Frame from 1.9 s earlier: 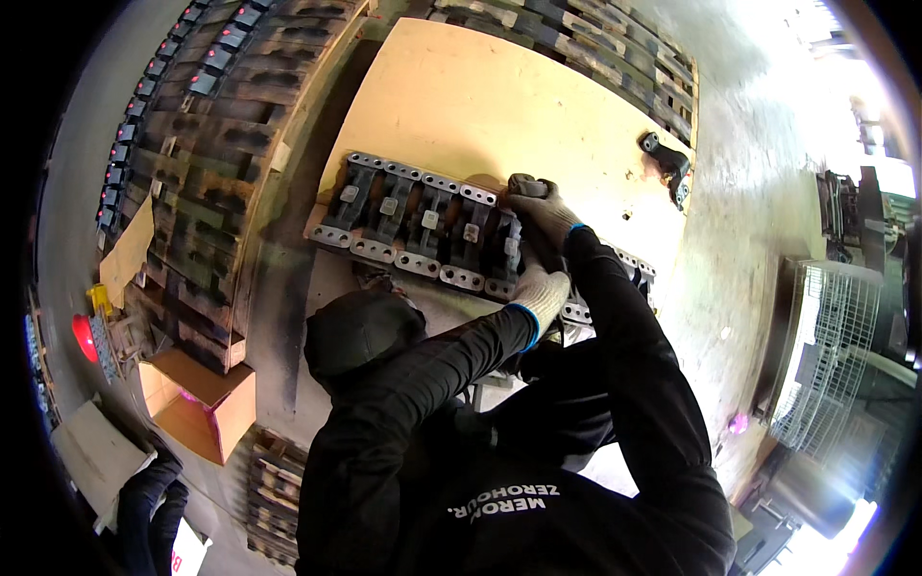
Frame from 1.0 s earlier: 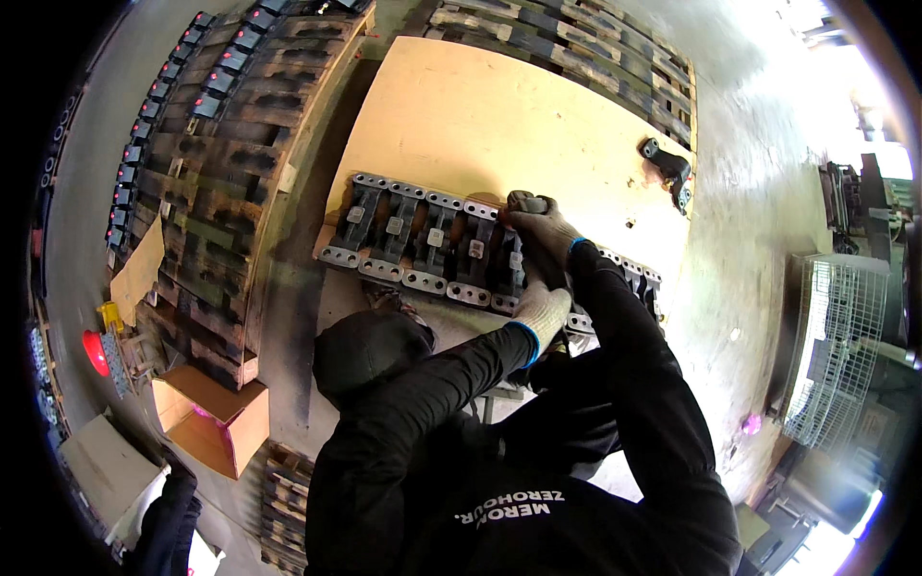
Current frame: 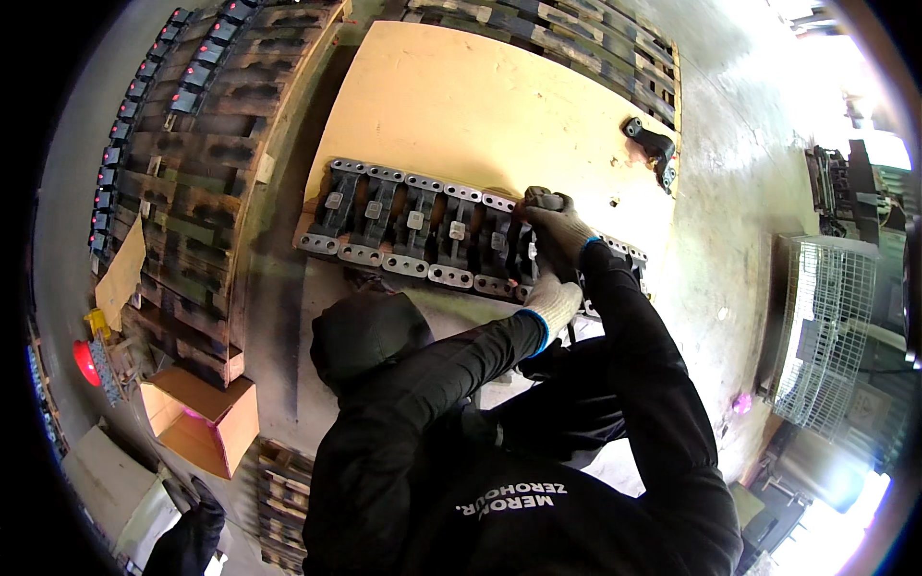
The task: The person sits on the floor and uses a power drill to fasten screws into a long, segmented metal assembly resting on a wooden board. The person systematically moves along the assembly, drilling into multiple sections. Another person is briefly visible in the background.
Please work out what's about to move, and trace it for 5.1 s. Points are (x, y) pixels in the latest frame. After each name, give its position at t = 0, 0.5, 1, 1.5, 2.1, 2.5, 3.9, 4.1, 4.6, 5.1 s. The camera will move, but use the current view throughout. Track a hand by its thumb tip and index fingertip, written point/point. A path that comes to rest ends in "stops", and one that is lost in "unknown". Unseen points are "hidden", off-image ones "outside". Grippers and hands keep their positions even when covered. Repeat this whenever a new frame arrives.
black corded power tool: (552, 236) (570, 243) (578, 246) (586, 255) (593, 259) (635, 268) (609, 273) stops
left hand: (569, 290)/(551, 284) (581, 299)/(565, 291) (582, 300)/(563, 278) (590, 314)/(572, 287) (597, 313)/(580, 297) (623, 314)/(623, 301) (602, 319)/(601, 301) stops
right hand: (520, 216)/(554, 196) (544, 224)/(573, 208) (550, 226)/(576, 209) (566, 229)/(592, 223) (575, 232)/(601, 224) (623, 228)/(642, 227) (594, 234)/(616, 232) (593, 235)/(617, 228) (591, 233)/(612, 229) (591, 233)/(610, 228)

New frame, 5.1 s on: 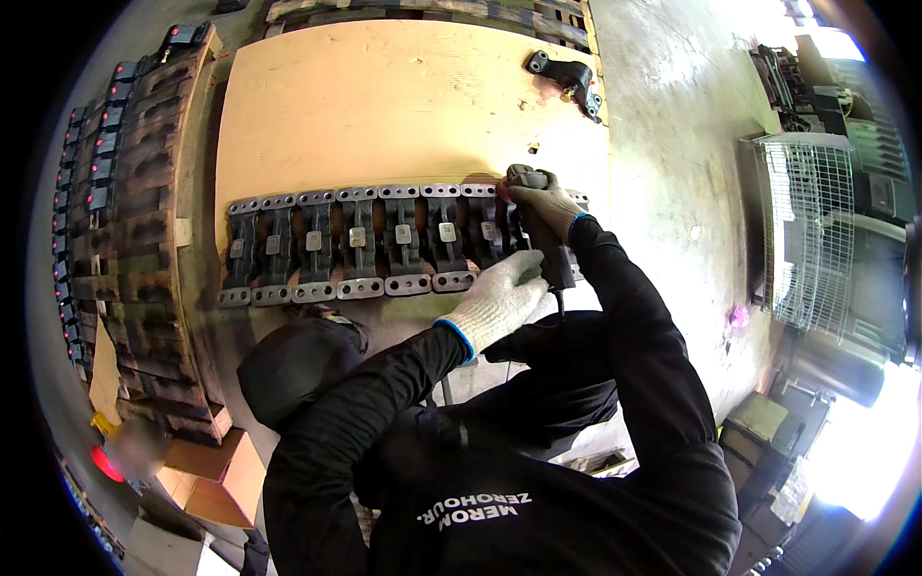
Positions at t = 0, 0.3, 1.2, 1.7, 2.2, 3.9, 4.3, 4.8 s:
black corded power tool: (543, 226) (559, 226) (564, 230) (564, 232) (568, 233) (577, 229) (572, 229) (582, 229)
left hand: (538, 284)/(539, 262) (542, 284)/(545, 265) (542, 293)/(549, 290) stops
right hand: (509, 193)/(536, 179) (529, 192)/(558, 178) (536, 194)/(564, 181) (532, 196)/(562, 184) (540, 198)/(566, 186) (550, 194)/(575, 185) (548, 196)/(573, 186) (567, 193)/(574, 197)

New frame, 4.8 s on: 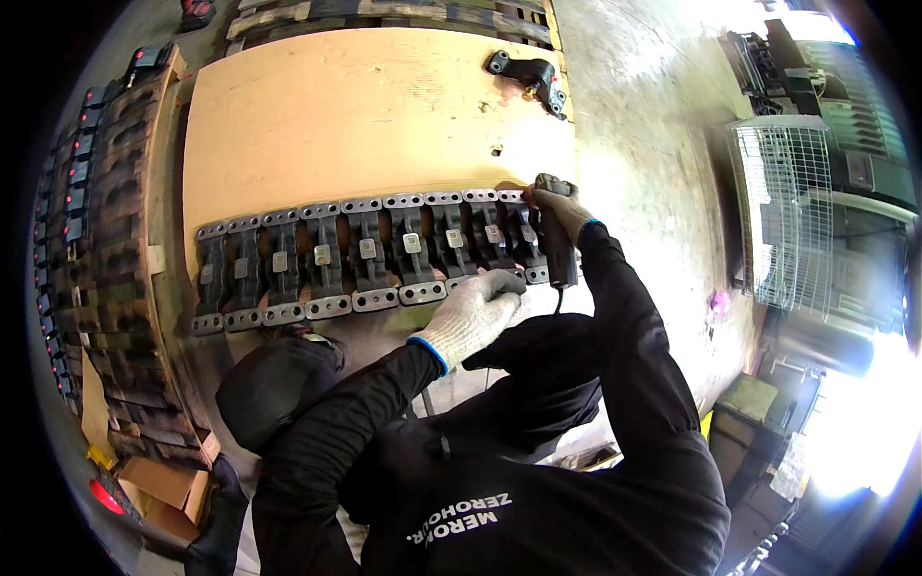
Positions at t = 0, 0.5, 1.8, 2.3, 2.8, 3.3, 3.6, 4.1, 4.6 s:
black corded power tool: (556, 229) (562, 228) (564, 232) (567, 231) (572, 229) (576, 231) (565, 228) (562, 225) (540, 252)
left hand: (516, 299)/(521, 295) (516, 297)/(521, 291) (515, 295)/(521, 291) (518, 299)/(522, 294) (520, 299)/(525, 294) (516, 299)/(520, 295) (511, 307)/(517, 303) (513, 316)/(519, 311) (520, 334)/(512, 308)
right hand: (539, 193)/(546, 196) (537, 194)/(562, 184) (548, 196)/(566, 196) (551, 191)/(558, 199) (558, 191)/(560, 202) (564, 192)/(566, 202) (548, 192)/(560, 197) (537, 189)/(561, 183) (520, 208)/(549, 187)

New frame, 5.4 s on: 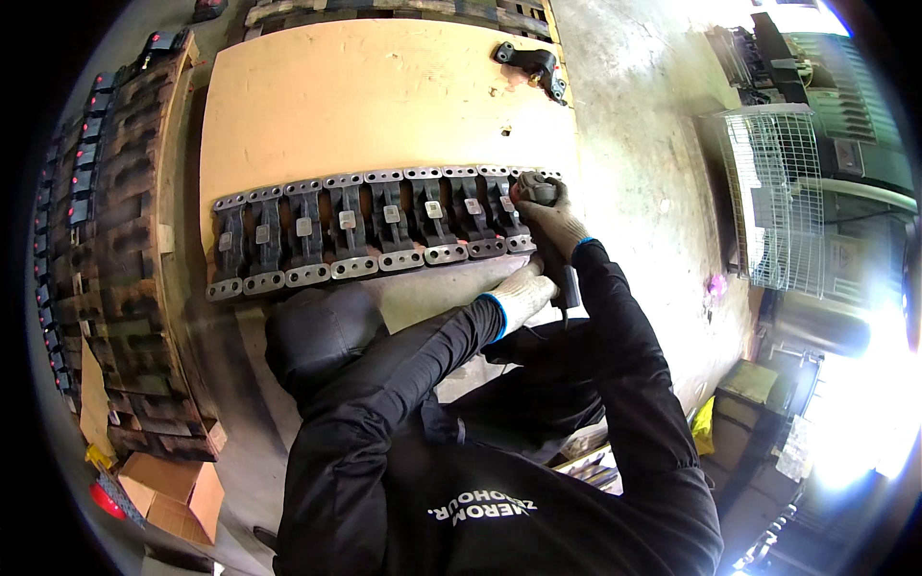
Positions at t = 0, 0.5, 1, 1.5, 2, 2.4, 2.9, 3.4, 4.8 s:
black corded power tool: (552, 238) (547, 236) (548, 235) (546, 230) (551, 239) (548, 237) (550, 239) (560, 236) (583, 241)
right hand: (519, 206)/(549, 184) (514, 211)/(542, 183) (512, 211)/(540, 182) (512, 203)/(540, 176) (518, 212)/(540, 185) (514, 212)/(541, 186) (519, 210)/(544, 187) (538, 201)/(566, 186) (575, 198)/(591, 191)

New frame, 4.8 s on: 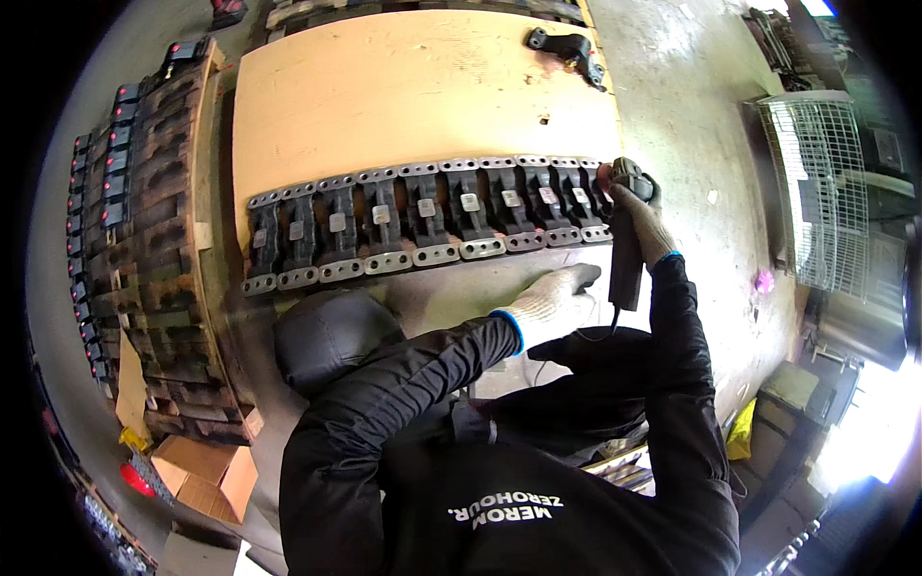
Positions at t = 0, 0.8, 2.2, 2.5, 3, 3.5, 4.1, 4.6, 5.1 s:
black corded power tool: (627, 233) (632, 229) (642, 211) (607, 206) (477, 232) (457, 242) (455, 237) (465, 232) (465, 230)
left hand: (585, 297)/(593, 278) (588, 300)/(594, 276) (594, 301)/(599, 279) (571, 260)/(559, 245) (475, 246)/(488, 256) (469, 256)/(486, 259) (467, 257)/(478, 257) (480, 257)/(487, 254) (482, 256)/(483, 251)
right hand: (617, 187)/(634, 180) (610, 191)/(631, 190) (629, 164)/(652, 164) (587, 151)/(595, 145) (419, 212)/(447, 162) (400, 235)/(417, 174) (395, 231)/(416, 173) (407, 222)/(429, 170) (408, 220)/(429, 170)

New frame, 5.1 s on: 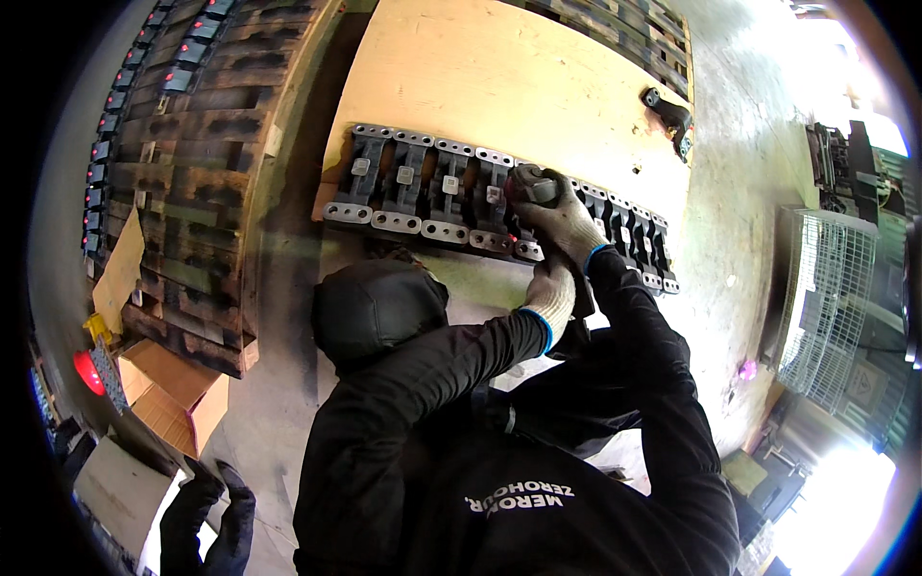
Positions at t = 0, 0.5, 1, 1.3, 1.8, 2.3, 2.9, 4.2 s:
black corded power tool: (556, 239) (555, 236) (570, 233) (581, 230) (542, 229) (486, 219) (464, 262) (421, 258)
left hand: (560, 266)/(555, 263) (562, 253)/(559, 264) (581, 252)/(578, 261) (583, 250)/(580, 251) (550, 247)/(560, 252) (495, 242)/(514, 253) (470, 269)/(482, 290) (435, 258)/(446, 283)
right hand: (520, 210)/(544, 174) (518, 208)/(543, 174) (543, 202)/(569, 163) (557, 188)/(580, 155) (514, 188)/(534, 141) (449, 188)/(480, 145) (395, 223)/(442, 192) (351, 223)/(393, 182)

